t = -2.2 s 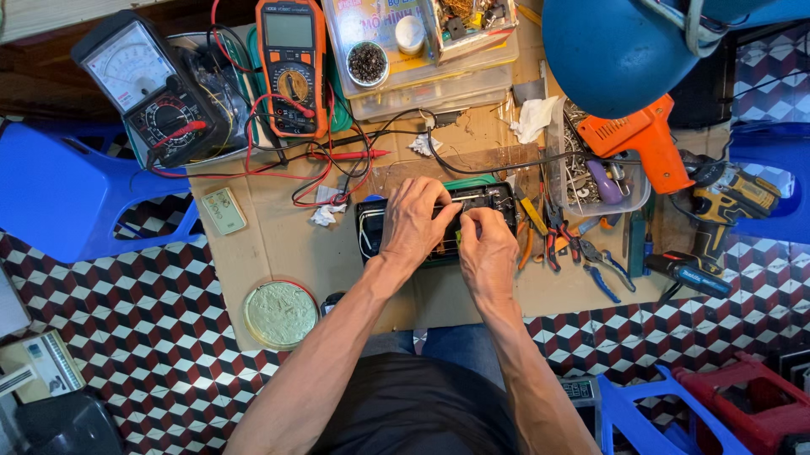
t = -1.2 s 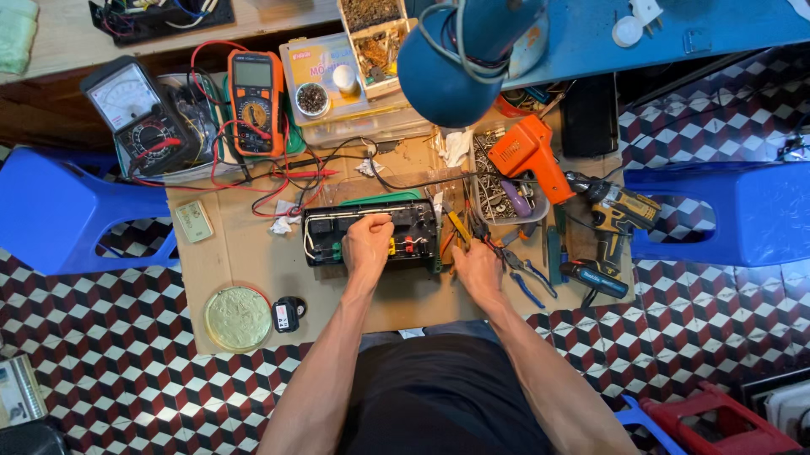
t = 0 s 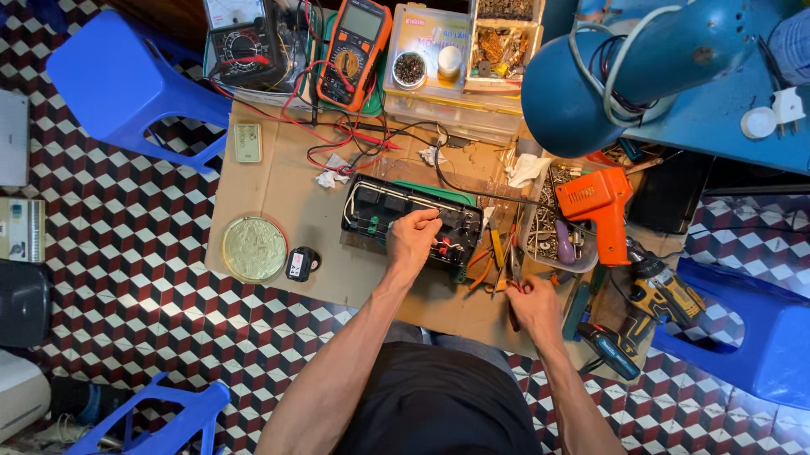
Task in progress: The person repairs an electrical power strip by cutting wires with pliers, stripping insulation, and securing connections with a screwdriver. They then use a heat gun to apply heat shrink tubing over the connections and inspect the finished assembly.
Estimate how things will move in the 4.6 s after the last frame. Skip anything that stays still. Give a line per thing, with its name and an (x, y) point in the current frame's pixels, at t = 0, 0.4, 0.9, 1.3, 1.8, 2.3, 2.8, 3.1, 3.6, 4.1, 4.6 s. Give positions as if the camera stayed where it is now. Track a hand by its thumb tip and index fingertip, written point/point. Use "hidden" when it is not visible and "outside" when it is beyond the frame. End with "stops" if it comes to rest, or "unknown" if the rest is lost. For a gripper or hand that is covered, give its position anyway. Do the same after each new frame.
red-handled needle-nose pliers: (515, 277) (494, 264) (474, 244) (470, 238) (473, 234) (469, 250) (473, 257) (466, 244) (468, 237) (472, 227) (474, 230)
left hand: (441, 221)/(437, 211) (447, 225)/(445, 213) (445, 227)/(445, 220) (445, 226)/(444, 217) (440, 230)/(444, 217) (450, 234)/(443, 218) (449, 225)/(446, 224) stops
right hand: (512, 289)/(523, 290) (489, 279)/(481, 281) (474, 257)/(474, 267) (473, 254)/(474, 263) (484, 248)/(483, 265) (475, 266)/(471, 275) (476, 272)/(471, 282) (469, 256)/(467, 269) (473, 251)/(472, 257) (478, 241)/(483, 256) (470, 243)/(488, 271)

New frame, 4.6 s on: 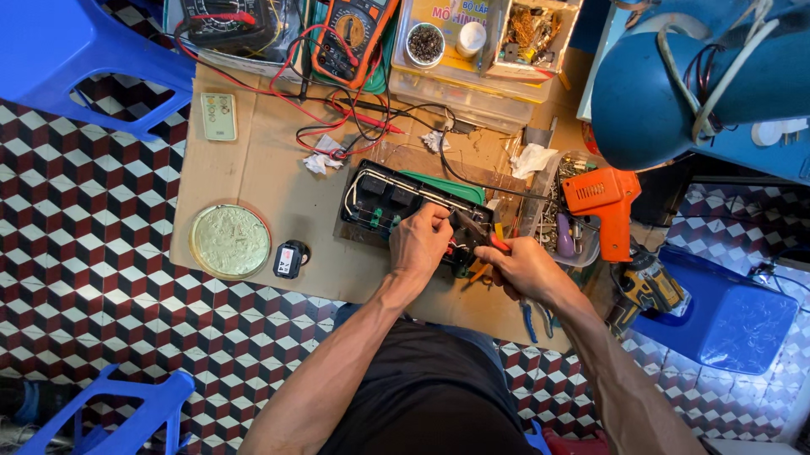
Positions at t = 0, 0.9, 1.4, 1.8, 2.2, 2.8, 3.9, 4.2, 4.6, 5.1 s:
red-handled needle-nose pliers: (489, 240) (481, 245) (481, 246) (474, 250) (484, 223) (484, 201) (470, 212) (476, 212) (483, 210) (482, 200)
left hand: (446, 221)/(443, 214) (451, 216)/(446, 207) (438, 214)/(431, 205) (451, 220)/(441, 207) (436, 221)/(434, 214) (448, 212)/(442, 210) (431, 202)/(423, 206) (448, 220)/(449, 235) (445, 223)/(444, 207) (446, 223)/(447, 213)
right hand: (476, 249)/(494, 278) (476, 258)/(490, 263) (483, 257)/(496, 262) (479, 265)/(486, 268) (468, 239)/(474, 242) (461, 211)/(466, 214) (454, 225)/(459, 224) (454, 224)/(458, 225) (465, 224)/(472, 222) (464, 217)/(467, 218)

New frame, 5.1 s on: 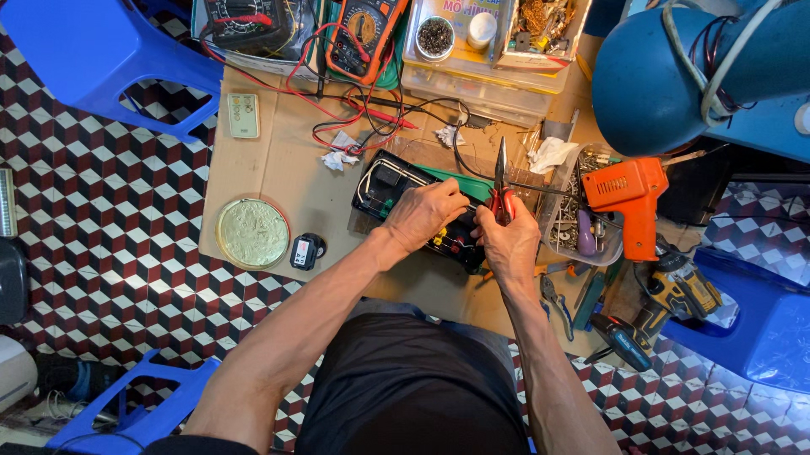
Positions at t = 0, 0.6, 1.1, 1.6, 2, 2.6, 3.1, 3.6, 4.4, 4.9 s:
red-handled needle-nose pliers: (500, 190) (484, 208) (491, 210) (545, 233) (548, 234) (480, 257) (473, 247) (466, 243) stops
left hand: (462, 214)/(464, 204) (463, 211)/(464, 206) (462, 218)/(463, 224) (462, 218)/(455, 212) (464, 210)/(457, 211) (459, 212)/(458, 207) (454, 209)/(459, 206) (454, 201)/(455, 194) stops
right hand: (481, 208)/(485, 209) (460, 222)/(466, 219) (466, 224)/(469, 223) (521, 239)/(526, 239) (530, 237)/(532, 237) (478, 267)/(470, 277) (470, 257)/(463, 263) (470, 251)/(453, 255) (463, 250)/(453, 260) (469, 257)/(475, 261)

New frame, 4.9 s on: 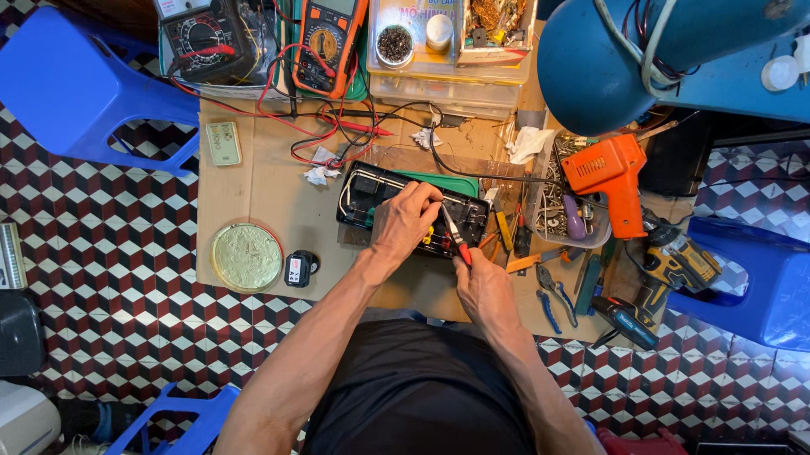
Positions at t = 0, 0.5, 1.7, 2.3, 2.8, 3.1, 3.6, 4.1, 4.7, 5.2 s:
black power strip panel with coloured terminals: (413, 210) (412, 209) (413, 213) (412, 213) (408, 233) (408, 233) (391, 214) (388, 206) (406, 209) (401, 216)
red-handled needle-nose pliers: (458, 241) (467, 249) (521, 275) (522, 288) (515, 267) (509, 265) (496, 258) stops
green-handled screwdriver: hidden hidden hidden hidden (454, 253) (454, 253) (454, 253) (454, 253) (460, 253) (471, 262)
left hand: (438, 205)/(434, 197) (441, 204)/(437, 200) (491, 240)/(487, 234) (486, 218)/(491, 207) outside outside (384, 215)/(381, 187) (374, 243)/(405, 177) (401, 248)/(405, 181) (347, 189)/(354, 168)
right hand: (458, 259)/(465, 262) (460, 261)/(457, 271) (516, 284)/(502, 291) (516, 299)/(504, 305) (505, 297)/(527, 274) (494, 308)/(514, 286) (497, 300)/(491, 304) (538, 277)/(537, 276) (458, 244)/(476, 231) (467, 252)/(487, 236)

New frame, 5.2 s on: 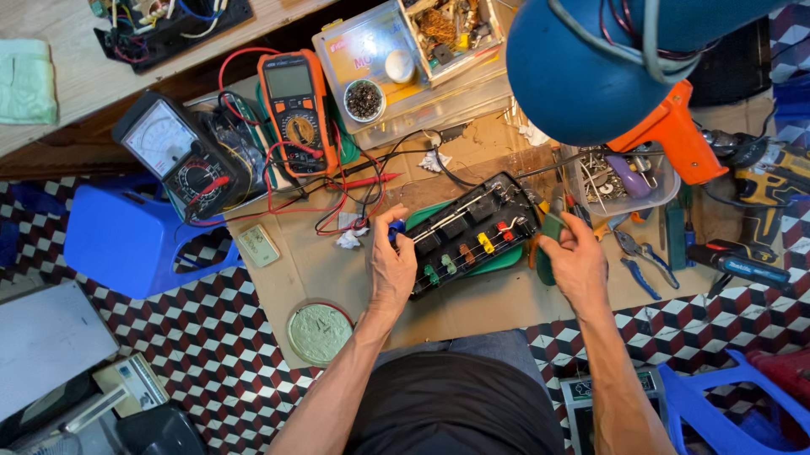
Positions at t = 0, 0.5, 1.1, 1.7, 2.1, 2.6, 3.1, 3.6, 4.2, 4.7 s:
green-handled screwdriver: (549, 243) (534, 280) (502, 276) (504, 280) (499, 269) (496, 261) (497, 262) (496, 262) (501, 257) (492, 252)
left hand: (401, 233)/(399, 210) (419, 221)/(423, 212) (457, 224)/(451, 219) (460, 224)/(455, 216) (459, 224)/(452, 218) (460, 226)/(452, 219) (459, 225)/(451, 220) (459, 225)/(452, 219) (465, 244)/(446, 207) (465, 233)/(459, 198)
right hand: (545, 241)/(559, 214) (534, 244)/(514, 232) (492, 237)/(482, 236) (489, 236)/(481, 234) (482, 241)/(476, 240) (477, 246)/(476, 234) stops

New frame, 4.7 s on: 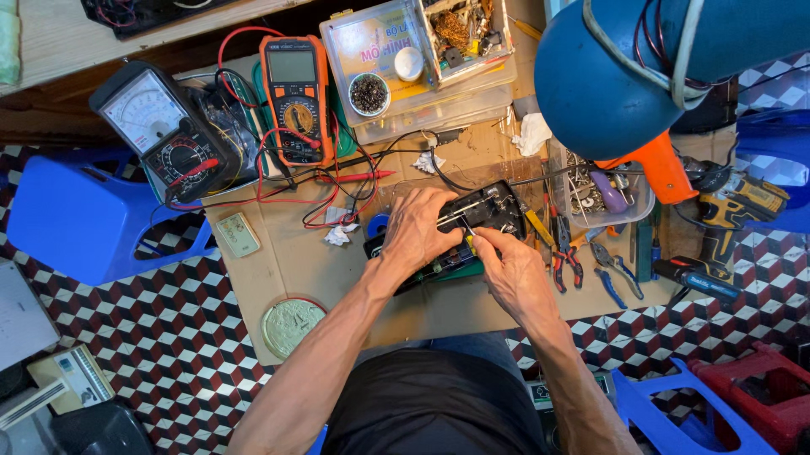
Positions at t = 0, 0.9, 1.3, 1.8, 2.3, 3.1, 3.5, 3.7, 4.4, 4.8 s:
black power strip panel with coloured terminals: (445, 236) (447, 225) (442, 228) (444, 230) (443, 231) (468, 239) (478, 240) (478, 241) (470, 232) (461, 225)
green-handled screwdriver: (482, 250) (499, 252) (498, 254) (496, 257) (494, 262) (514, 288) stops
right hand: (478, 240)/(476, 230) (485, 244)/(484, 232) (483, 247)/(485, 244) (482, 252)/(484, 251) (483, 252)/(488, 252) (500, 241)/(484, 248) (499, 240)/(480, 251) stops

